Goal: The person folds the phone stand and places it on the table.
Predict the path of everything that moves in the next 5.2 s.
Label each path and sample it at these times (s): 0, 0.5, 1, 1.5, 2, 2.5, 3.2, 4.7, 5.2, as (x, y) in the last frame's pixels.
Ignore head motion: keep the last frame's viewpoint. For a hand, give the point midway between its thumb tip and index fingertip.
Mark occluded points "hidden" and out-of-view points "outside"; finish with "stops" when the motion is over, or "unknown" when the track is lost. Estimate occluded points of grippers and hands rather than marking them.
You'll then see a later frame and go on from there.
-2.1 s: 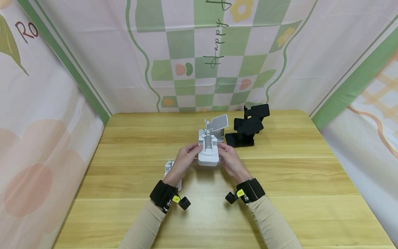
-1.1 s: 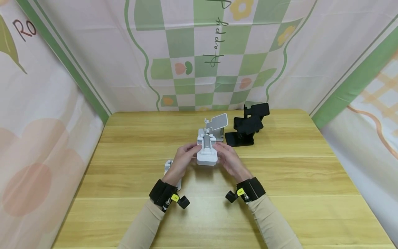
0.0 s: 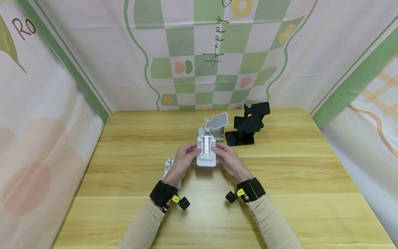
white folding phone stand: (206, 151) (202, 155) (194, 170) (194, 172) stops
left hand: (207, 147) (203, 147) (190, 140) (191, 141) (193, 141) (196, 142) (199, 146) (198, 149) (199, 150)
right hand: (218, 146) (215, 150) (207, 165) (206, 164) (206, 165) (206, 165) (220, 139) (226, 124) (225, 125)

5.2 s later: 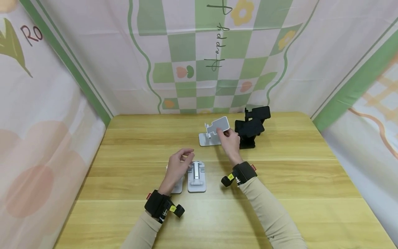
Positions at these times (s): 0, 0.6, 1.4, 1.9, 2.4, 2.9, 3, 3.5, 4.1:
white folding phone stand: (215, 131) (216, 132) (216, 125) (208, 136) (208, 147) (209, 150) stops
left hand: (200, 153) (199, 153) (193, 145) (197, 144) (204, 152) (207, 157) stops
right hand: (226, 128) (230, 127) (231, 117) (222, 126) (219, 137) (220, 139) (219, 139) (214, 145) (215, 145)

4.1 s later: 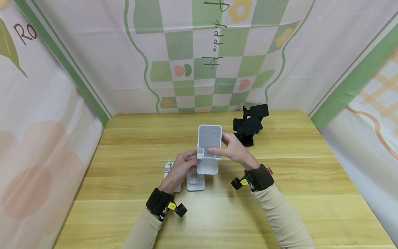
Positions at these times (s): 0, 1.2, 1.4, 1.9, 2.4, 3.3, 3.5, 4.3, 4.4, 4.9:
white folding phone stand: (209, 149) (208, 151) (208, 152) (209, 152) (209, 153) (208, 153) (208, 154) (207, 155) (206, 154) (201, 153)
right hand: (214, 143) (214, 143) (214, 142) (214, 142) (214, 141) (217, 135) (218, 134) (216, 140) (214, 143) (208, 150)

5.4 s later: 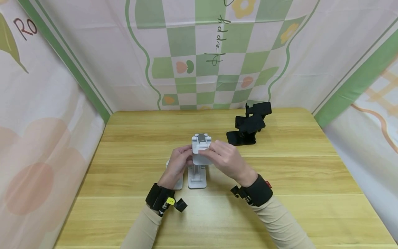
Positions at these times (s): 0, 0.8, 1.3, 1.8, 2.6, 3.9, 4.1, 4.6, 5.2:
right hand: (210, 152) (207, 157) (207, 158) (212, 148) (220, 134) (215, 142) stops

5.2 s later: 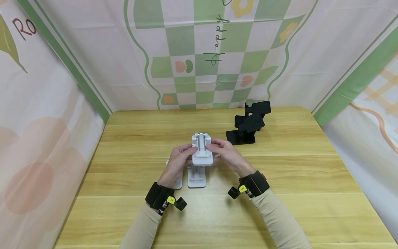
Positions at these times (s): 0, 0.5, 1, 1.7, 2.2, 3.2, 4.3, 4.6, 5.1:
white folding phone stand: (202, 149) (202, 151) (204, 153) (214, 168) (214, 170) (216, 172) stops
right hand: (213, 144) (213, 145) (215, 147) (224, 162) (226, 161) (228, 162) (269, 123) (268, 123) (258, 124)

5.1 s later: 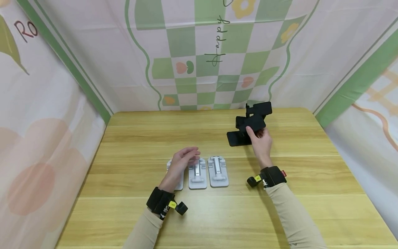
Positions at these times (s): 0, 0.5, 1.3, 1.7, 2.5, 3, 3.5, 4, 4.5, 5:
black folding phone stand: (248, 131) (248, 132) (240, 127) (229, 132) (218, 145) (217, 148) (217, 150) stops
left hand: (203, 150) (204, 150) (205, 151) (206, 149) (211, 151) (213, 154) (215, 157) stops
right hand: (259, 125) (261, 126) (255, 122) (242, 127) (227, 138) (227, 140) (225, 140) (224, 142) stops

